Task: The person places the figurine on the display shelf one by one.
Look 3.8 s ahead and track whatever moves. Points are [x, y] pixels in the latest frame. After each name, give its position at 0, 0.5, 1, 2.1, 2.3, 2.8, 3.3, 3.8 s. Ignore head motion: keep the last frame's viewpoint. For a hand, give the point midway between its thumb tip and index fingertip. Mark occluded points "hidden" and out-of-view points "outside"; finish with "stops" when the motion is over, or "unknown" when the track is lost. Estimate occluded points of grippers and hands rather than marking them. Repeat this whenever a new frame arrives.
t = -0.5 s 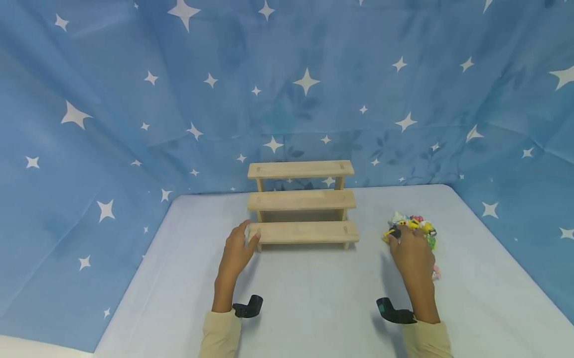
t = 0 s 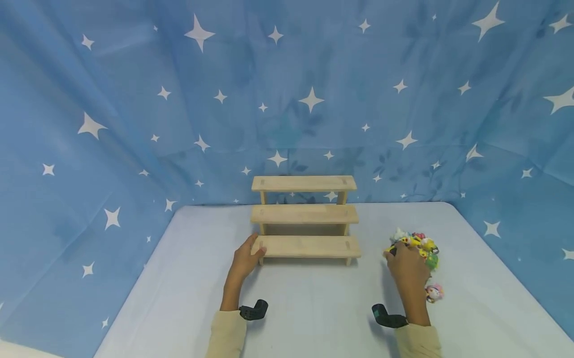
yellow figurine with black hood: [391, 250] hidden hidden [385, 246] [384, 245] [386, 235] [377, 226] [355, 220]
right hand: [396, 250] [400, 250] [400, 248] [393, 254] [391, 251] [389, 235] [383, 227] [361, 220]

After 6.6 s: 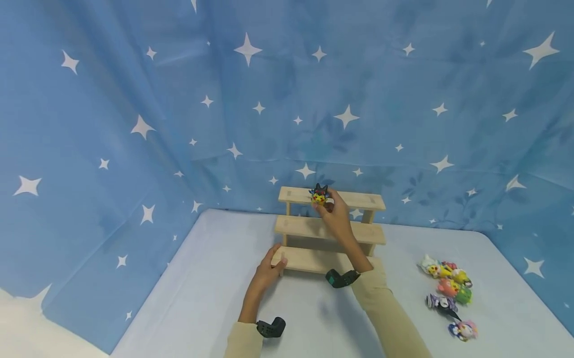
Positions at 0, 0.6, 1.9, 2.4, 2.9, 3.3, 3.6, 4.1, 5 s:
yellow figurine with black hood: [319, 196] [310, 189] [304, 188] stops
right hand: [319, 198] [311, 191] stops

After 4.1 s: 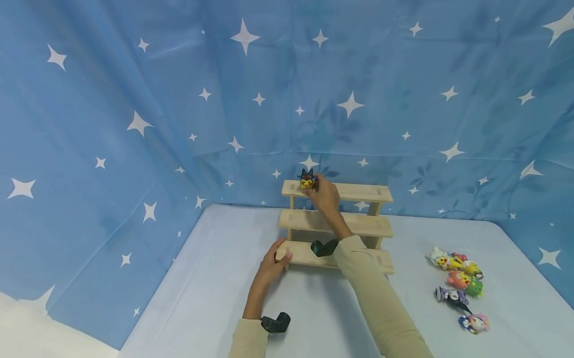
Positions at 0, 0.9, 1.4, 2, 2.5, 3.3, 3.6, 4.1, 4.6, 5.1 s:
right hand: [312, 182] [313, 182] [317, 187] [328, 190] [336, 195] [354, 218] [366, 220] [389, 225] [421, 245] [435, 251]

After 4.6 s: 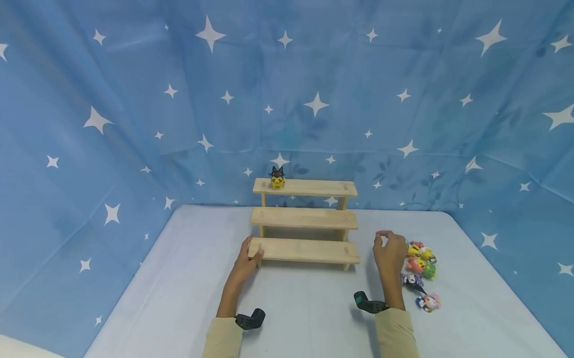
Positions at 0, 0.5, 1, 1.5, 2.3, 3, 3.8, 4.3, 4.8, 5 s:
yellow figurine with white hood: [400, 247] [400, 247] [400, 247] [399, 244] [389, 247] [390, 248] [388, 243] [381, 224] [374, 209] [370, 203]
right hand: [384, 235] [395, 240] [394, 247] [397, 248] [395, 247] [394, 247] [391, 239] [384, 218] [375, 205] [374, 198]

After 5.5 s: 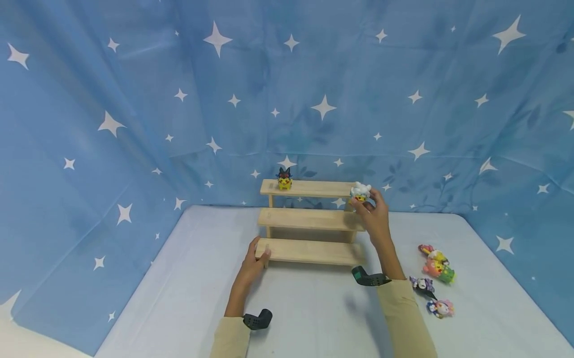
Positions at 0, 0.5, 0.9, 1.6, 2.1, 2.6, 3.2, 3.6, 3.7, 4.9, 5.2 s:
yellow figurine with white hood: [361, 194] [348, 186] [341, 181] stops
right hand: [363, 193] [350, 185] [346, 178] [344, 180] [346, 180] [345, 179] [344, 178] [344, 178] [344, 178] [347, 183] [350, 187]

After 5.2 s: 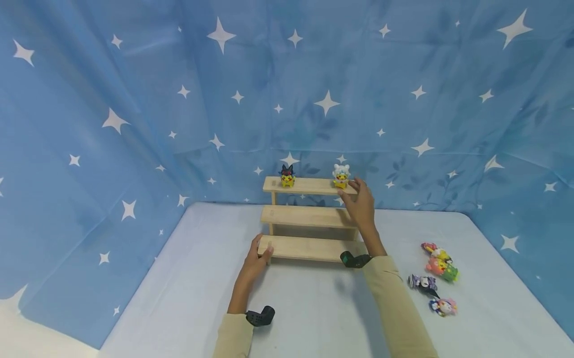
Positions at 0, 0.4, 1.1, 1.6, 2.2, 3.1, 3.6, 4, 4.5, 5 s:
yellow figurine with pink-red hood: [431, 249] [431, 249] [431, 249] [431, 249] [427, 247] [422, 245] [415, 241] stops
right hand: [353, 184] [359, 187] [366, 191] [387, 199] [427, 230] [429, 249] [421, 242] [418, 234] [418, 229] [409, 230]

